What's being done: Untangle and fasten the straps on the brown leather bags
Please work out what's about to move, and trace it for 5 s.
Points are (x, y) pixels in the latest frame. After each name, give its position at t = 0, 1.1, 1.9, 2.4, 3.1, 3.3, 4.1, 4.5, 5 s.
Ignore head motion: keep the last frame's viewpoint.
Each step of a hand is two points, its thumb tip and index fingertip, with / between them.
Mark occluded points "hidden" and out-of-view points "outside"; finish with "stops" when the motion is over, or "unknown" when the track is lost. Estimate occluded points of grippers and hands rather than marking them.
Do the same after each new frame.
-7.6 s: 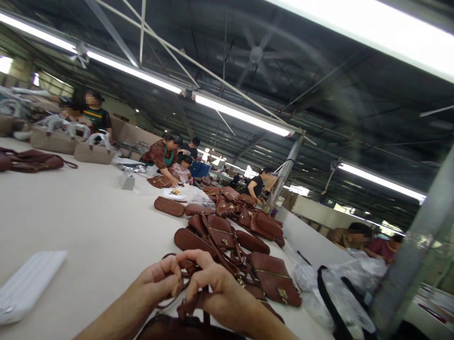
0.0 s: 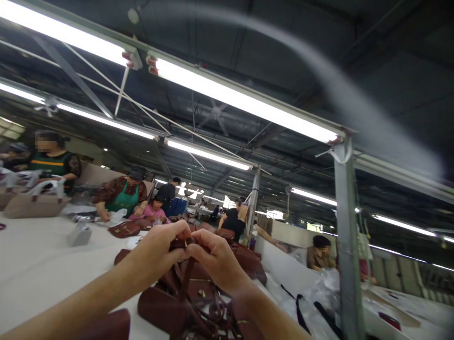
brown leather bag with long strap: (99, 328) (108, 331) (133, 330) (143, 335) outside outside (143, 339) (141, 335) outside
left hand: (187, 252)/(185, 249) (177, 270)/(164, 284) (183, 282)/(172, 293) (180, 289)/(170, 299) (184, 291)/(189, 246) (192, 266)/(200, 245) (212, 257)/(200, 252) (199, 255)/(187, 254) (222, 246)/(213, 237)
right hand: (187, 249)/(183, 248) (189, 267)/(191, 260) (194, 284)/(196, 276) (193, 282)/(196, 273) (175, 273)/(172, 261) (194, 235)/(179, 239) (206, 234)/(200, 223) (229, 225)/(223, 214) (218, 244)/(217, 216)

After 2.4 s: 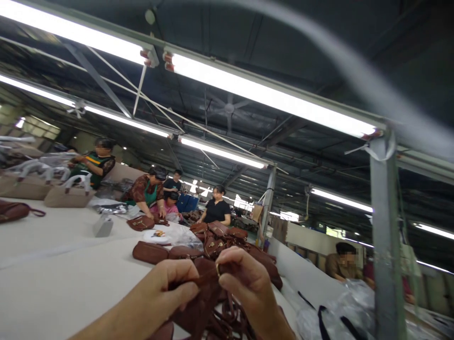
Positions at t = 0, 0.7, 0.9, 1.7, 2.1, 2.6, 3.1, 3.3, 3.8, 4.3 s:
brown leather bag with long strap: (163, 332) outside outside (163, 339) (162, 334) outside outside outside outside outside
left hand: (198, 288)/(189, 297) (203, 290)/(206, 243) (211, 265)/(219, 243) (233, 259)/(220, 251) (219, 255)/(206, 252) (242, 246)/(231, 236) unknown
right hand: (213, 282)/(215, 273) (194, 271)/(190, 258) (213, 232)/(197, 235) (225, 232)/(218, 221) (250, 224)/(242, 212) (238, 244)/(235, 213) (214, 240)/(214, 241) (233, 229)/(234, 232) (244, 239)/(247, 244) (232, 248)/(236, 255)

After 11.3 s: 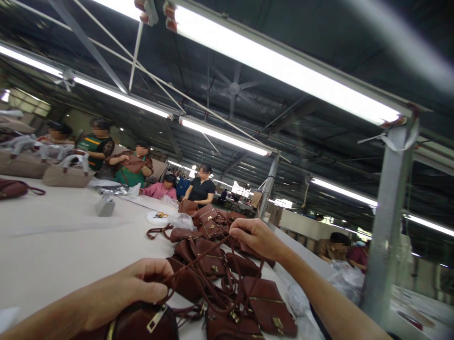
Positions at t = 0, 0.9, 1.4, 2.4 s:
brown leather bag with long strap: (135, 324) (128, 333) (140, 334) (131, 321)
left hand: (169, 298)/(170, 291) (183, 272)/(178, 291) (170, 287)/(168, 293) (167, 284)/(159, 298)
right hand: (229, 231)/(233, 241) (201, 270)/(200, 276) (169, 284)/(182, 295) (230, 232)/(239, 246)

